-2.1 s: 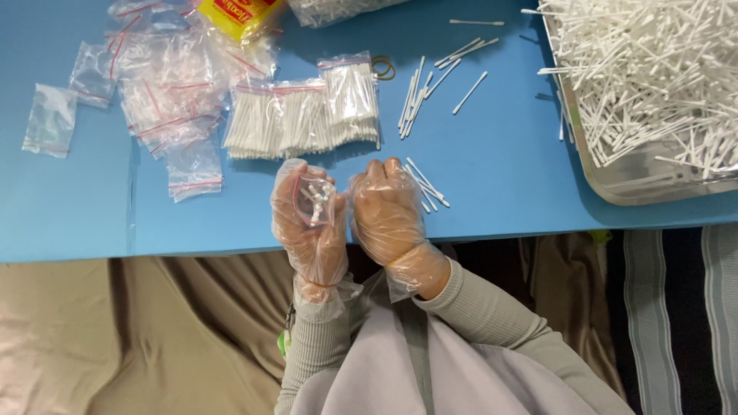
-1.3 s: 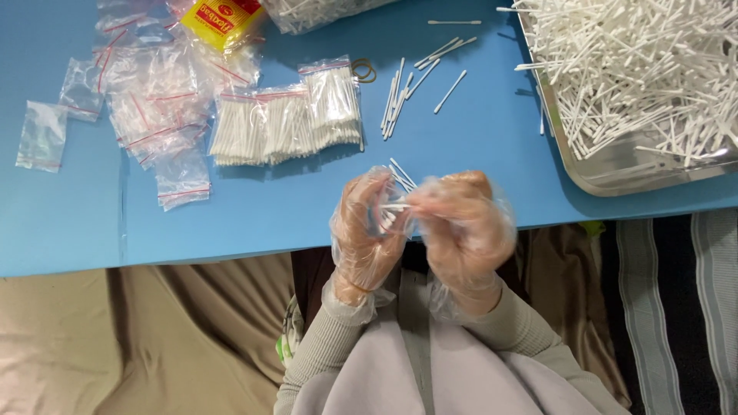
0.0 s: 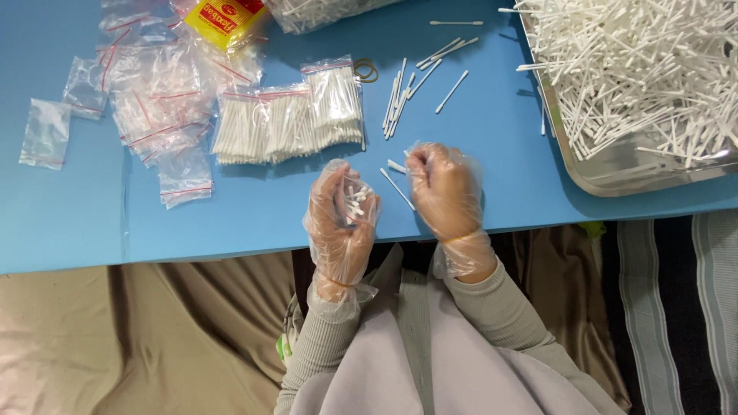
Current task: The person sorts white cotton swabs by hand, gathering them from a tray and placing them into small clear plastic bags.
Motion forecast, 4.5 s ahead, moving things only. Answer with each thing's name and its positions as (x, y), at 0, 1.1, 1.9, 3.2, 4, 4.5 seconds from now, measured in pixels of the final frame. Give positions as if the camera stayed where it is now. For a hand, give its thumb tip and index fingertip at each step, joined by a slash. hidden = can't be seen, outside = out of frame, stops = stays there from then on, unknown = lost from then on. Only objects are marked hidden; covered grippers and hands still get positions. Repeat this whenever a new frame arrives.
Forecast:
small clear zip bag of cotton swabs: (356, 201) (361, 203) (354, 201) (358, 203) (379, 205) (392, 209)
left hand: (372, 195)/(347, 167) (382, 195)/(355, 159) (369, 192)/(341, 163) (378, 198)/(353, 169) (395, 202)/(374, 173) (411, 205)/(392, 177)
right hand: (413, 160)/(413, 163) (416, 161)/(406, 158) (418, 163)/(419, 161) (404, 169)/(412, 163) (446, 155)/(444, 146) (401, 195)/(395, 192)

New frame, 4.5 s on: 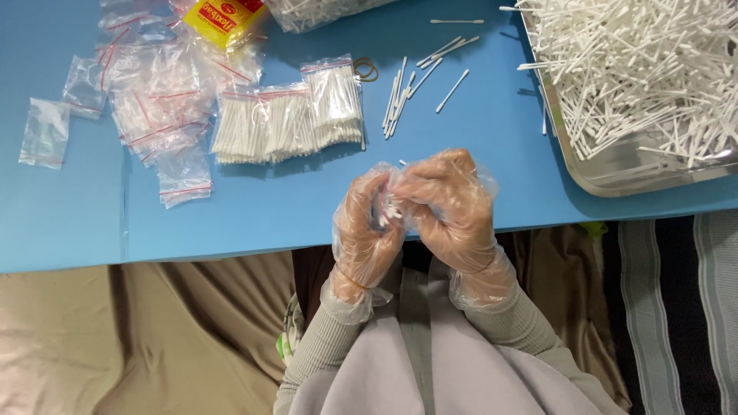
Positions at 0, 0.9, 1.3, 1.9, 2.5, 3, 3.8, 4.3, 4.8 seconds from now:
small clear zip bag of cotton swabs: (390, 207) (362, 205) (386, 209) (367, 204) (354, 203) (389, 209) (391, 202) (409, 199) (398, 211)
white cotton swab: (397, 189) (397, 189) (397, 189) (397, 189) (406, 194) (417, 200) hidden hidden hidden
left hand: (408, 203)/(390, 175) (378, 198)/(356, 172) (405, 208)/(384, 179) (386, 200)/(362, 169) (370, 195)/(348, 169) (407, 206)/(389, 178) (418, 214)/(386, 175) (416, 216)/(411, 205) (397, 215)/(395, 217)
right hand: (398, 193)/(392, 190) (409, 160)/(413, 166) (440, 191)/(452, 193) (412, 166)/(404, 165) (387, 167)/(399, 172) (431, 193)/(446, 194) (399, 217)/(401, 211) (429, 202)/(428, 202) (415, 201)/(420, 201)

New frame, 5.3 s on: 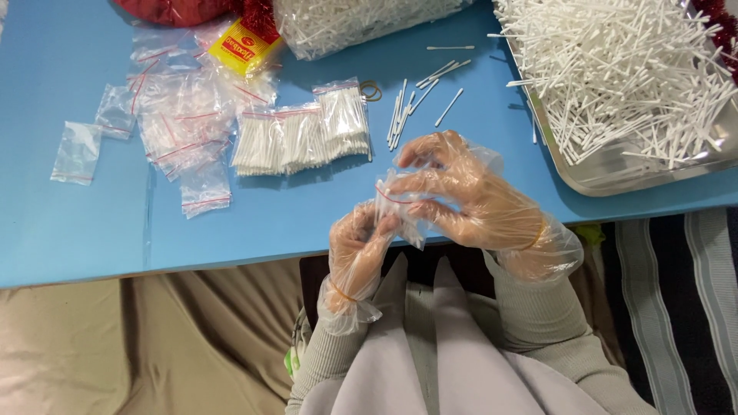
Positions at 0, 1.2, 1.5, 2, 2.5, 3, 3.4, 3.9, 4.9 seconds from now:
small clear zip bag of cotton swabs: (398, 207) (402, 210) (402, 210) (395, 203) (404, 202) (412, 200) (413, 206) (406, 212) (414, 224)
left hand: (410, 204)/(395, 231) (396, 205)/(391, 222) (394, 204)/(401, 211) (398, 208)/(392, 209) (408, 208)/(411, 223) (416, 206)/(416, 224) (414, 215)/(412, 222) (414, 209)/(403, 227) (405, 211)/(408, 231)
right hand: (409, 206)/(386, 189) (404, 219)/(408, 206) (408, 214)/(420, 207) (399, 218)/(396, 181) (407, 213)/(415, 209) (418, 209)/(433, 205) (421, 206)/(431, 200) (415, 209)/(417, 174) (418, 215)/(410, 208)

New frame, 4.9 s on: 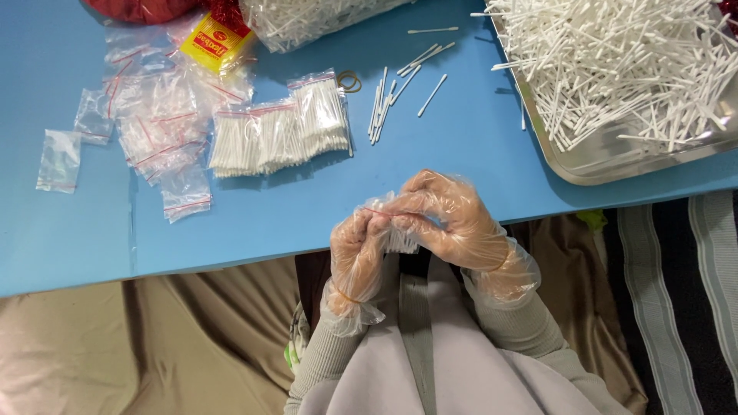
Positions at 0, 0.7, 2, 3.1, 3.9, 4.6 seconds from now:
small clear zip bag of cotton swabs: (394, 225) (394, 227) (399, 205) (400, 209) (398, 199) (400, 202)
left hand: (386, 211)/(390, 231) (389, 212)/(391, 219) (375, 202)/(377, 202) (391, 208)/(389, 209) (402, 206)/(394, 186) (398, 205)/(408, 200)
right hand: (395, 217)/(386, 210) (403, 217)/(393, 215) (417, 189)/(414, 189) (405, 204)/(425, 206) (400, 201)/(405, 199) (400, 206)/(398, 199)

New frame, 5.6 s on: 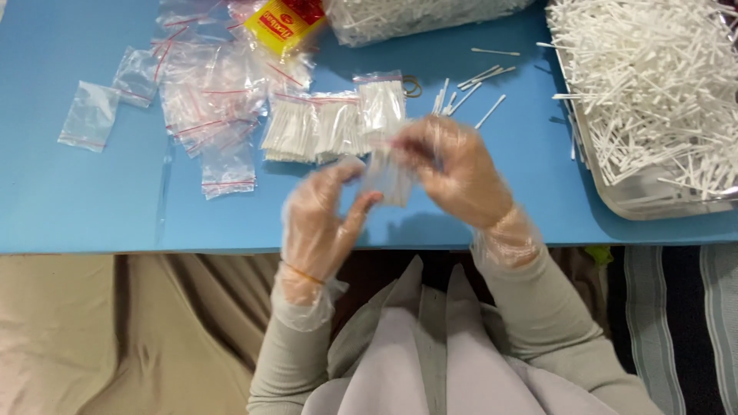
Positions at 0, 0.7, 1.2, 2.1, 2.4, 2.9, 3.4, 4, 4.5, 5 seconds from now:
small clear zip bag of cotton swabs: (389, 173) (323, 122) (330, 112) (332, 109) (428, 69) stops
handful of white cotton swabs: hidden hidden hidden hidden hidden hidden hidden (669, 100) (680, 121) (735, 86)
left hand: (381, 194)/(361, 171) (338, 161)/(314, 93) (342, 159)/(330, 103) (341, 151)/(335, 99) (356, 153)/(334, 90) (479, 162)/(470, 106) (623, 123)/(615, 120) (635, 117)/(634, 112) (662, 142)/(658, 93) (689, 125)/(695, 100)
right hand: (392, 154)/(389, 147) (332, 75)/(323, 55) (366, 160)/(353, 96) (358, 151)/(338, 79) (377, 159)/(363, 46) (663, 120)/(672, 64) (671, 142)/(680, 122) (651, 119)/(659, 94) (695, 116)/(721, 91) (733, 111)/(731, 84)

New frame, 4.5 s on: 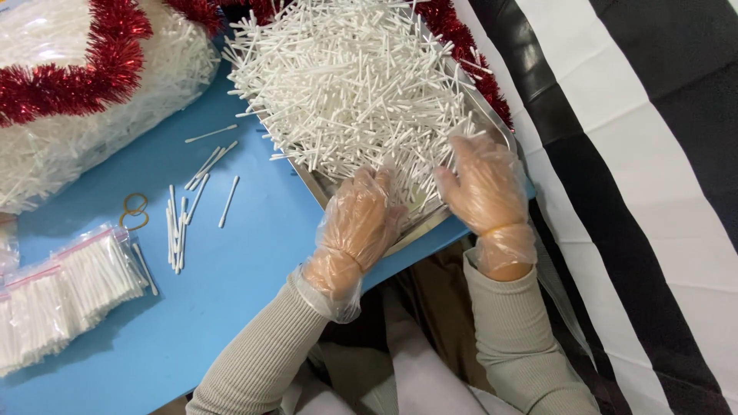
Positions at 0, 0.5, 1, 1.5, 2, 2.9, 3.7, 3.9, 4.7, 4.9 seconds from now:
handful of white cotton swabs: (415, 190) (434, 157) (433, 157) (455, 154) (436, 144) (275, 178) (283, 197) stops
left hand: (409, 212)/(386, 173) (431, 186)/(425, 165) (437, 181)/(433, 158) (466, 165)/(460, 169) (441, 172)/(437, 162) (283, 232)/(270, 202) (275, 258)/(262, 240) (263, 274)/(255, 255) (263, 278)/(259, 271) (241, 279)/(240, 266)
right hand: (435, 175)/(450, 144) (441, 179)/(436, 151) (433, 170)/(433, 162) (449, 186)/(446, 181) (433, 179)/(422, 169) (259, 198)/(259, 201) (270, 282)/(257, 247) (269, 297)/(253, 268) (319, 261)/(311, 248) (312, 265)/(307, 262)

